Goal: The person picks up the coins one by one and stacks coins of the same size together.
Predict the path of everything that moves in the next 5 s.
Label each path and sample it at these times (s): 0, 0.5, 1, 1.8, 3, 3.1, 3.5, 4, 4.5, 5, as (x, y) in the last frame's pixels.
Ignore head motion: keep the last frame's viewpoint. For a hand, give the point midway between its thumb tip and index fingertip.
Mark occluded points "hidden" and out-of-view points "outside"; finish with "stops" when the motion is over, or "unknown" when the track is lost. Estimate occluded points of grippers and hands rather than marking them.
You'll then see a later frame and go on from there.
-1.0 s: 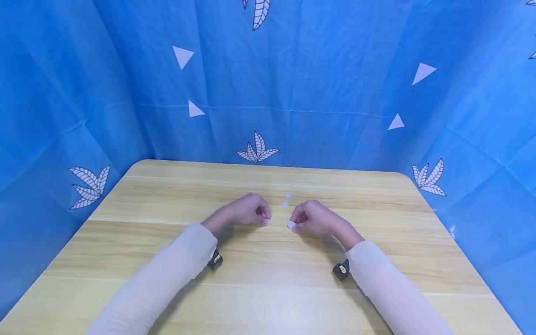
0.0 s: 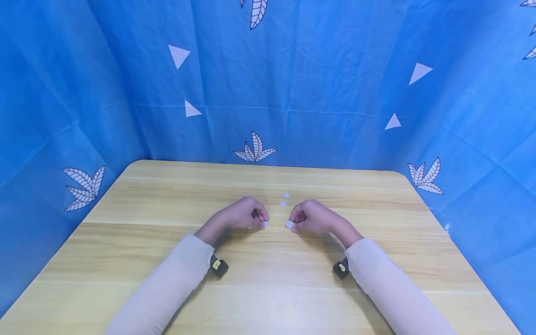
right hand: (289, 229) (288, 229) (286, 222) (285, 202) (283, 196) stops

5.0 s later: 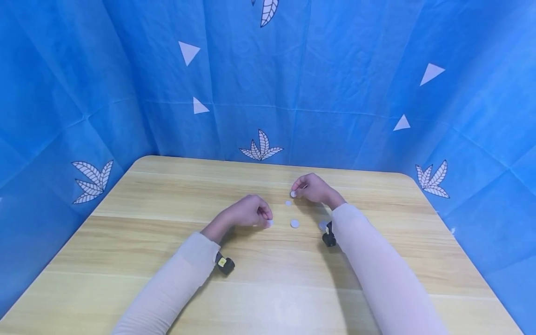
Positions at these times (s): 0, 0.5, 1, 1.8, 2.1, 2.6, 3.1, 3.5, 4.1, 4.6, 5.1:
small silver coin: (293, 194) (295, 194) (294, 198) (284, 208) (281, 212) (276, 217) (274, 220) stops
right hand: (291, 193) (294, 193) (291, 198) (281, 208) (277, 212) (273, 216) (273, 218) stops

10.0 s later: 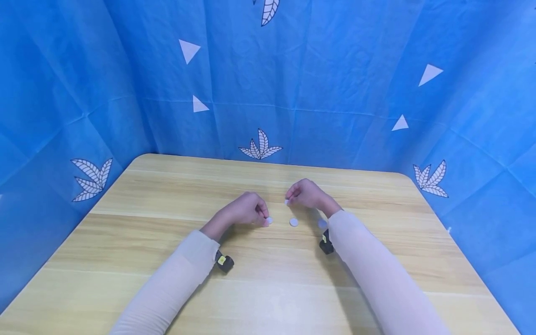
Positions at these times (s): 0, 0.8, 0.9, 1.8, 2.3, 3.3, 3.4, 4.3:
small silver coin: (287, 202) (287, 201) (287, 201) (286, 200) (284, 203) (276, 215) (275, 216) (271, 219)
right hand: (285, 201) (284, 203) (285, 203) (284, 200) (281, 202) (272, 215) stops

